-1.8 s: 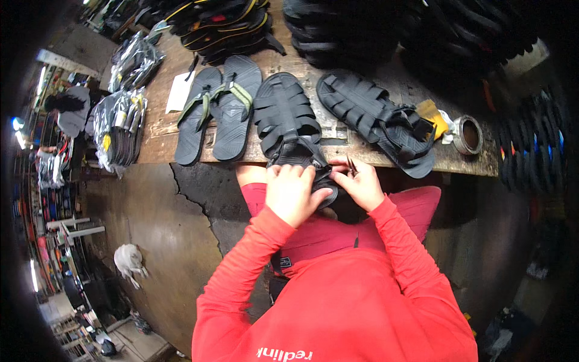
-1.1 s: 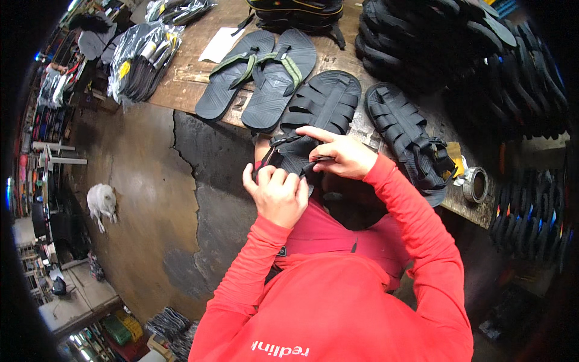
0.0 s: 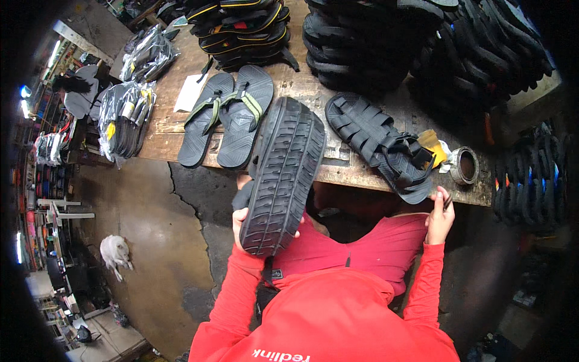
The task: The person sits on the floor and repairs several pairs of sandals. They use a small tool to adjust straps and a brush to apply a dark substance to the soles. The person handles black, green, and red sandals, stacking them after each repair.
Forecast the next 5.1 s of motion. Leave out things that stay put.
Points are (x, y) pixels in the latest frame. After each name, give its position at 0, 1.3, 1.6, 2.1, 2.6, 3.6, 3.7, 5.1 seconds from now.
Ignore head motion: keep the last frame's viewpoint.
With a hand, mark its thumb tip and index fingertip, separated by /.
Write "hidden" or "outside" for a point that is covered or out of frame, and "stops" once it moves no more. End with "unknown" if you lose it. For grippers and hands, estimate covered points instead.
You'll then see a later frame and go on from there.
black strapped sandal: (282, 174) (280, 209) (279, 208) (278, 209) (278, 208) (279, 210) (279, 210) (277, 155)
black strapped sandal: (378, 145) (378, 145) (378, 145) (378, 145) (378, 145) (378, 145) (378, 145) (363, 153)
small metal thread snips: (447, 202) (323, 172) (321, 170) (319, 167) (320, 171) (325, 172) (324, 172) (399, 208)
left hand: (240, 205)/(283, 188) (283, 277)/(275, 242) (282, 276)/(275, 241) (280, 276)/(273, 242) (276, 274)/(271, 241) (264, 260)/(271, 241) (265, 261)/(271, 241) (289, 210)/(272, 181)
right hand: (439, 193)/(437, 186) (332, 182)/(333, 169) (330, 179)/(329, 166) (335, 172)/(327, 161) (335, 172)/(329, 161) (337, 172)/(334, 163) (337, 172)/(333, 162) (388, 205)/(387, 203)

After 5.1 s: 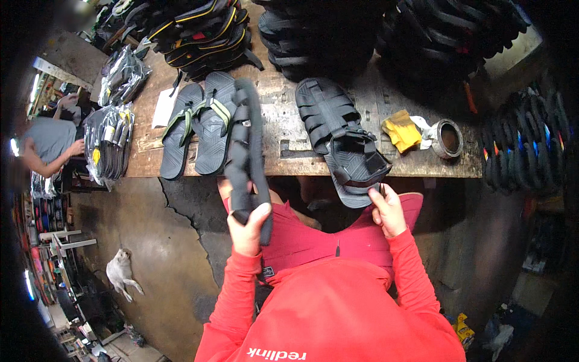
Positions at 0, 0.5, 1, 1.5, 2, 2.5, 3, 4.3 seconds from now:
black strapped sandal: (247, 156) (276, 147) (271, 141) (239, 146) (178, 142) stops
black strapped sandal: (340, 140) (334, 142) (341, 144) (293, 148) (215, 146) stops
green-strapped flip-flop: (181, 130) (181, 130) (181, 130) (153, 125) (218, 105) (292, 133) (293, 145) (263, 161)
green-strapped flip-flop: (214, 122) (214, 122) (214, 122) (189, 133) (272, 136) (343, 137) (344, 131) (347, 127)
yellow brush: (402, 130) (402, 130) (402, 130) (402, 130) (402, 130) (397, 127) (351, 151) (471, 142)
small metal thread snips: (383, 191) (359, 205) hidden hidden hidden hidden hidden hidden
left hand: (267, 207)/(249, 181) (281, 198)/(254, 179) (224, 177)/(220, 171) (165, 137)/(160, 135) (232, 139)/(219, 131) (330, 199)/(328, 161) (345, 199)/(346, 184) (243, 170)/(266, 147)
right hand: (371, 190)/(370, 187) (340, 205)/(349, 202) (384, 198)/(382, 189) (316, 143)/(322, 126) (357, 143)/(353, 134) (387, 141)/(397, 117) (352, 166)/(348, 147) (460, 145)/(472, 131)

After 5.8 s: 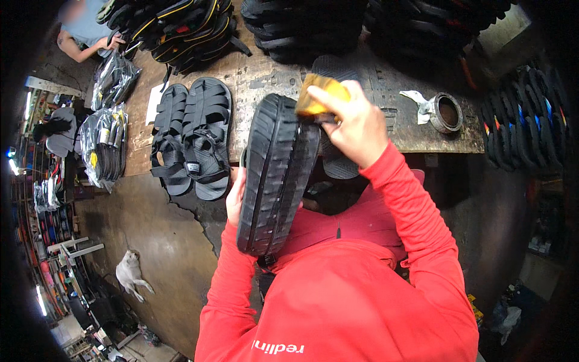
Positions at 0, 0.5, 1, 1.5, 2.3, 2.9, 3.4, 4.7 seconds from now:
green-strapped flip-flop: (276, 175) (276, 176) (269, 160) (276, 169) (281, 185) (261, 113) stops
green-strapped flip-flop: (337, 77) (337, 77) (337, 77) (337, 77) (337, 77) (345, 115) (316, 158) (283, 152)
yellow brush: (322, 97) (327, 123) (325, 151) (309, 158) (296, 111) (472, 120) (470, 117) (287, 240)
left hand: (241, 169)/(280, 160) (240, 166)/(275, 157) (235, 149)/(277, 137) (250, 152)/(285, 144) (247, 166)/(281, 156) (337, 155)/(332, 131) (275, 154)/(304, 139) (254, 143)/(291, 134)
right hand: (327, 124)/(315, 96) (327, 150)/(318, 121) (337, 180)/(320, 150) (321, 172)/(300, 141) (312, 141)/(294, 112) (462, 128)/(472, 112) (458, 127)/(467, 110) (305, 247)/(274, 233)

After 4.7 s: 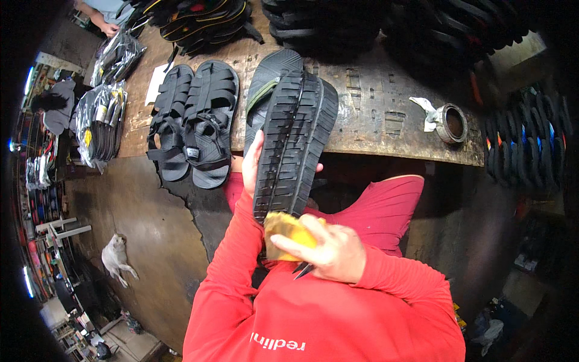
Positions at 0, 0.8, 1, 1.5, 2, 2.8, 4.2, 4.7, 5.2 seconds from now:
green-strapped flip-flop: (293, 145) (307, 170) (308, 143) (316, 146) (328, 175) (306, 143) (329, 149) (354, 108) (357, 110)
yellow brush: (289, 237) (361, 123) (314, 202) (332, 183) (374, 99) (357, 181) (413, 122) (405, 140) (473, 131)
small metal thread snips: (305, 270) (317, 245) (320, 239) (339, 226) (351, 222) (367, 218) hidden hidden hidden
left hand: (260, 133)/(300, 128) (253, 156)/(298, 155) (269, 127)/(307, 121) (281, 122)/(323, 119) (279, 150)/(322, 152) (274, 116)/(316, 111) (333, 144)/(339, 123) (359, 167)/(356, 144) (289, 124)/(282, 99)
right hand: (305, 244)/(276, 229) (359, 154)/(354, 122) (325, 231)/(304, 202) (346, 189)/(320, 168) (371, 127)/(371, 98) (352, 217)/(333, 192) (405, 136)/(416, 107) (397, 146)/(407, 124) (464, 136)/(477, 122)

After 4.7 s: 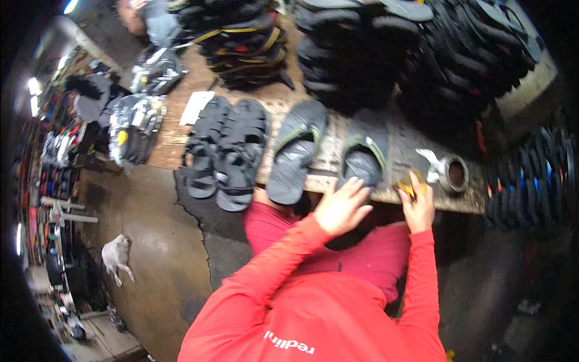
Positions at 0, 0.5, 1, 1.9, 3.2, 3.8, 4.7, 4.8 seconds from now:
green-strapped flip-flop: (296, 151) (300, 136) (296, 175) (310, 213) (310, 169) (307, 148) (325, 173) (325, 173)
yellow brush: (410, 188) (474, 179) (478, 185) (344, 158) (363, 180) (409, 172) stops
left hand: (365, 211)/(365, 190) (308, 167)/(305, 143) (286, 187)/(295, 162) (280, 198)/(314, 202) (317, 220)/(310, 192) (295, 205)/(313, 181) (320, 224)/(329, 213) (318, 222)/(326, 210)
right hand: (402, 194)/(413, 174) (464, 185)/(478, 170) (470, 183)/(482, 171) (340, 180)/(338, 156) (360, 196)/(359, 173) (400, 183)/(414, 160) (365, 257)/(366, 246) (364, 258)/(366, 246)

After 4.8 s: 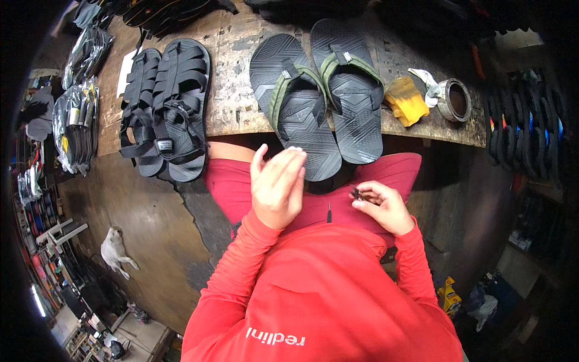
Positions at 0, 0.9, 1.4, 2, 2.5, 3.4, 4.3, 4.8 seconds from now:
green-strapped flip-flop: (291, 106) (290, 99) (293, 102) (292, 99) (293, 98) (291, 93) (279, 84) (202, 118)
green-strapped flip-flop: (348, 91) (348, 91) (348, 91) (348, 91) (348, 91) (348, 91) (348, 91) (272, 209)
small metal thread snips: (359, 195) (322, 124) (347, 133) (327, 129) (324, 128) hidden (397, 158) (402, 179)
left hand: (294, 170)/(301, 155) (310, 123)/(308, 118) (308, 129)/(306, 125) (313, 127)/(311, 121) (316, 123)/(315, 118) (325, 130)/(311, 110) (319, 84)/(299, 83) (210, 183)/(213, 149)
right hand: (356, 203)/(357, 188) (330, 137)/(332, 123) (351, 146)/(357, 134) (333, 138)/(335, 123) (327, 132)/(330, 121) (373, 141)/(384, 125) (390, 160)/(374, 152) (393, 178)/(382, 176)

